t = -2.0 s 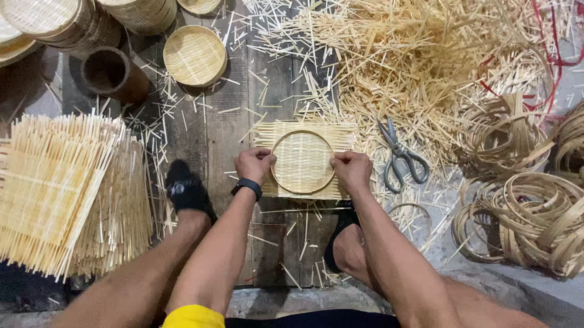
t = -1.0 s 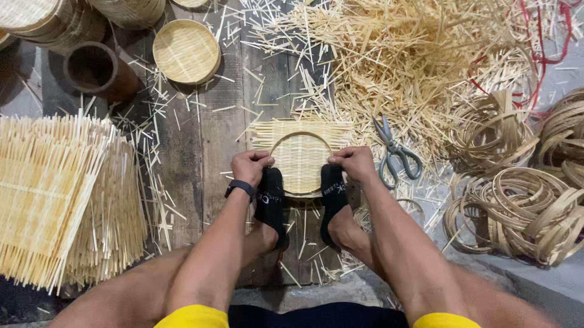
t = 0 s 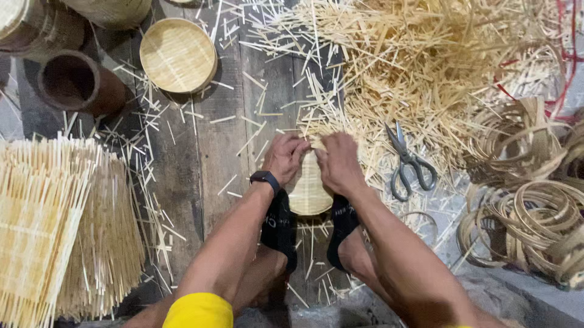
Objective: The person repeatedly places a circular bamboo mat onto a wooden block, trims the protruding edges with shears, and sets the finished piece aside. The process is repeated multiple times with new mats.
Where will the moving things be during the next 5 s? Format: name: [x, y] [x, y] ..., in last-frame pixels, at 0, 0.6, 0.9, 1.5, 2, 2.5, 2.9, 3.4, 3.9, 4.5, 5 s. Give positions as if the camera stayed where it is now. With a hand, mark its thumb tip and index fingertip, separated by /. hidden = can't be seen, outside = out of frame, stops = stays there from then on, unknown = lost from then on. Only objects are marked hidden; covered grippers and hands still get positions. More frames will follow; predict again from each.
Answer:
large metal shears: [407, 161] [407, 161] [407, 161] [399, 157] [393, 163] [398, 190] [358, 167] [365, 164] [368, 165] [352, 162] [363, 172]
round wooden mold block: hidden hidden [314, 161] [301, 170] [302, 166] [316, 161] [318, 163] [323, 171] [320, 173] [325, 178] [321, 175]
woven bamboo mat: [308, 182] [303, 181] [334, 173] [294, 152] [298, 142] [314, 138] [314, 139] [317, 147] [320, 150] [313, 156] [302, 159]
left hand: [306, 147]/[305, 146] [310, 161]/[304, 151] [304, 194]/[312, 187] [324, 183]/[301, 142] [308, 188]/[301, 146] [326, 178]/[300, 142] [324, 181]/[304, 143] [320, 195]/[322, 151] [332, 192]/[310, 149] [323, 203]/[327, 156] [330, 192]/[307, 154]
right hand: [313, 158]/[319, 149] [364, 130]/[356, 134] [446, 183]/[454, 191] [393, 188]/[423, 162] [405, 191]/[416, 174] [389, 201]/[395, 195] [361, 184]/[379, 173] [372, 174]/[385, 167] [371, 173]/[385, 166] [358, 174]/[373, 161] [365, 184]/[376, 171]

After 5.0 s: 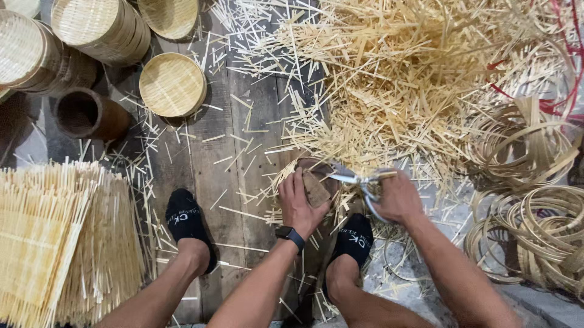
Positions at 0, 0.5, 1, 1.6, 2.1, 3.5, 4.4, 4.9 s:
large metal shears: [361, 182] [363, 183] [351, 174] [355, 176] [355, 177] [399, 171] stops
round wooden mold block: [313, 187] [315, 189] [310, 190] [304, 188] [304, 186] [313, 202] [311, 198] [310, 178]
woven bamboo mat: [294, 173] [295, 173] [305, 169] [300, 163] hidden hidden hidden hidden
bamboo rim hoop: hidden hidden hidden hidden hidden [315, 198] [310, 199] [309, 182]
left hand: [324, 203]/[298, 168] [323, 211]/[309, 168] [315, 206]/[299, 168] [311, 209]/[295, 168] [313, 210]/[296, 170] [319, 177]/[314, 167] [285, 192]/[278, 190] [297, 203]/[299, 203]
right hand: [365, 194]/[378, 181] [365, 196]/[387, 183] [355, 189]/[376, 175] [365, 184]/[376, 175] [367, 182]/[377, 175] [337, 195]/[340, 185] [336, 197]/[338, 198] [328, 201]/[328, 206]

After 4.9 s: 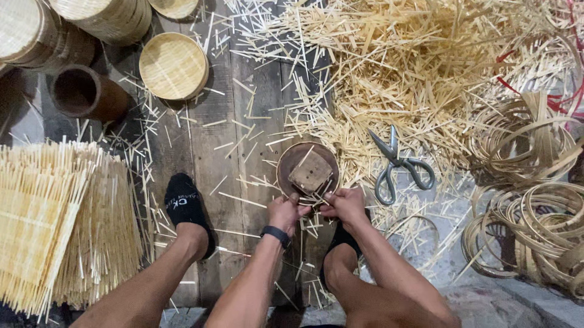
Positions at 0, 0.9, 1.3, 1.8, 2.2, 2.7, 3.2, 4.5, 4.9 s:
round wooden mold block: [309, 170] [319, 177] [356, 183] [339, 207] [334, 206] [327, 205] [304, 184] [301, 166] [301, 166]
woven bamboo mat: hidden [302, 158] [264, 172] [260, 151] [161, 57] [156, 55] stops
bamboo rim hoop: [308, 173] [304, 166] [264, 172] [260, 151] [161, 57] [156, 55] stops
woven bamboo mat: [32, 223] [32, 223] [32, 223] [32, 223] [32, 223] [32, 223] [32, 223] [38, 203] [30, 207]
left hand: [296, 194]/[297, 194] [290, 166]/[295, 165] [234, 156]/[240, 170] [263, 184]/[272, 170] [188, 101]/[191, 85] [210, 109]/[212, 99] [220, 174]/[199, 156] outside [28, 208]/[10, 193]
right hand: [327, 194]/[327, 198] [307, 192]/[327, 171] [373, 194]/[356, 179] [359, 214]/[347, 201] [356, 203]/[343, 190] [353, 187]/[335, 181] [334, 188]/[335, 187] [345, 185]/[338, 185] [347, 181]/[340, 182]

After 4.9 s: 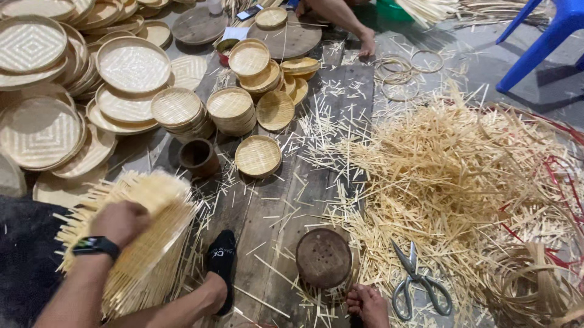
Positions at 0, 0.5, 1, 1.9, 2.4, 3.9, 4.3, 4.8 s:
woven bamboo mat: [137, 223] [137, 228] [133, 228] [127, 207] [88, 197] [331, 260] [332, 255] [335, 253]
woven bamboo mat: hidden hidden hidden [138, 227] [178, 211] stops
left hand: [149, 220]/[143, 208] [162, 258]/[150, 232] [102, 250]/[90, 252] [79, 218]/[69, 220] [42, 202]/[34, 205] [317, 271]/[331, 242] [323, 282]/[338, 257] [323, 282]/[345, 257]
right hand: [359, 281]/[352, 283] [363, 284]/[357, 286] [360, 277]/[353, 280] [359, 272]/[353, 275] [361, 273]/[354, 275] [357, 265]/[362, 262] [356, 262]/[366, 265] [542, 280]/[556, 288]

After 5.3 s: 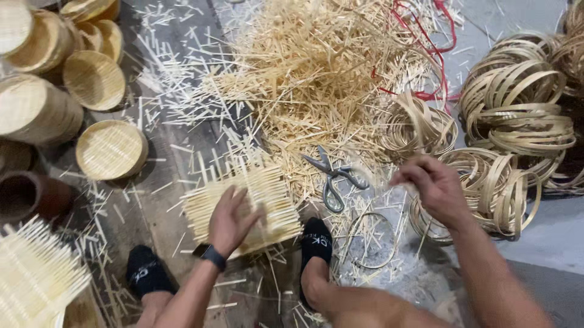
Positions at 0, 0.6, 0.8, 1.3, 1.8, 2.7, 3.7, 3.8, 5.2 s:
woven bamboo mat: [243, 210] [214, 245] [214, 245] [214, 245] [214, 245] [214, 245] [248, 216] [249, 215] [253, 208]
bamboo rim hoop: [374, 175] [243, 245] [219, 224] outside [233, 292] [233, 264] [250, 216] [250, 216] [257, 215]
left hand: [264, 210]/[245, 187] [193, 220]/[214, 216] [197, 223]/[215, 228] [173, 222]/[203, 278] [144, 209]/[181, 232] [179, 197]/[177, 218] [220, 221]/[216, 215] [221, 223]/[217, 218] [228, 219]/[224, 214]
right hand: [401, 171]/[394, 174] [270, 257]/[272, 204] [230, 265]/[233, 237] [201, 290]/[198, 287] [215, 227]/[228, 202] [255, 181]/[260, 211] [275, 205]/[279, 195] [275, 204]/[281, 195] [281, 201]/[284, 194]

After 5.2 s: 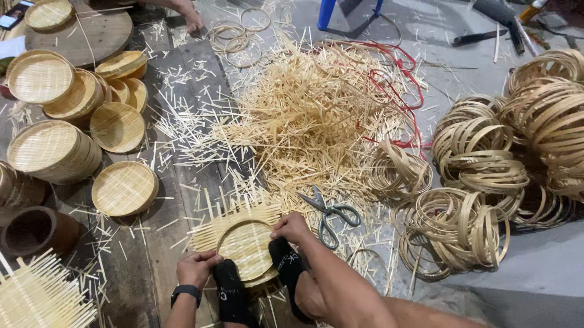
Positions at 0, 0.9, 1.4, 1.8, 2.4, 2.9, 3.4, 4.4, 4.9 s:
large metal shears: [327, 213] [327, 213] [327, 213] [327, 213] [315, 228] [320, 235] [278, 262] [287, 240] [292, 237]
round wooden mold block: hidden hidden hidden hidden [239, 266] [242, 252] [245, 250] [249, 250] [251, 255]
woven bamboo mat: [245, 244] [239, 243] [240, 252] [257, 231] [238, 244] [233, 230] [231, 229] [235, 227] [242, 230]
left hand: [219, 256]/[215, 252] [228, 226]/[231, 225] [233, 227]/[229, 232] [250, 247]/[250, 240] [259, 270]/[214, 256] [250, 272]/[236, 230] [256, 263]/[229, 240] [259, 268]/[239, 236] [242, 277]/[247, 239]
right hand: [271, 236]/[274, 230] [236, 250]/[240, 236] [242, 222]/[244, 233] [331, 185]/[338, 184] [326, 244]/[332, 227] [321, 256]/[323, 258] [271, 267]/[275, 274] [294, 245]/[304, 236] [295, 242]/[303, 234]

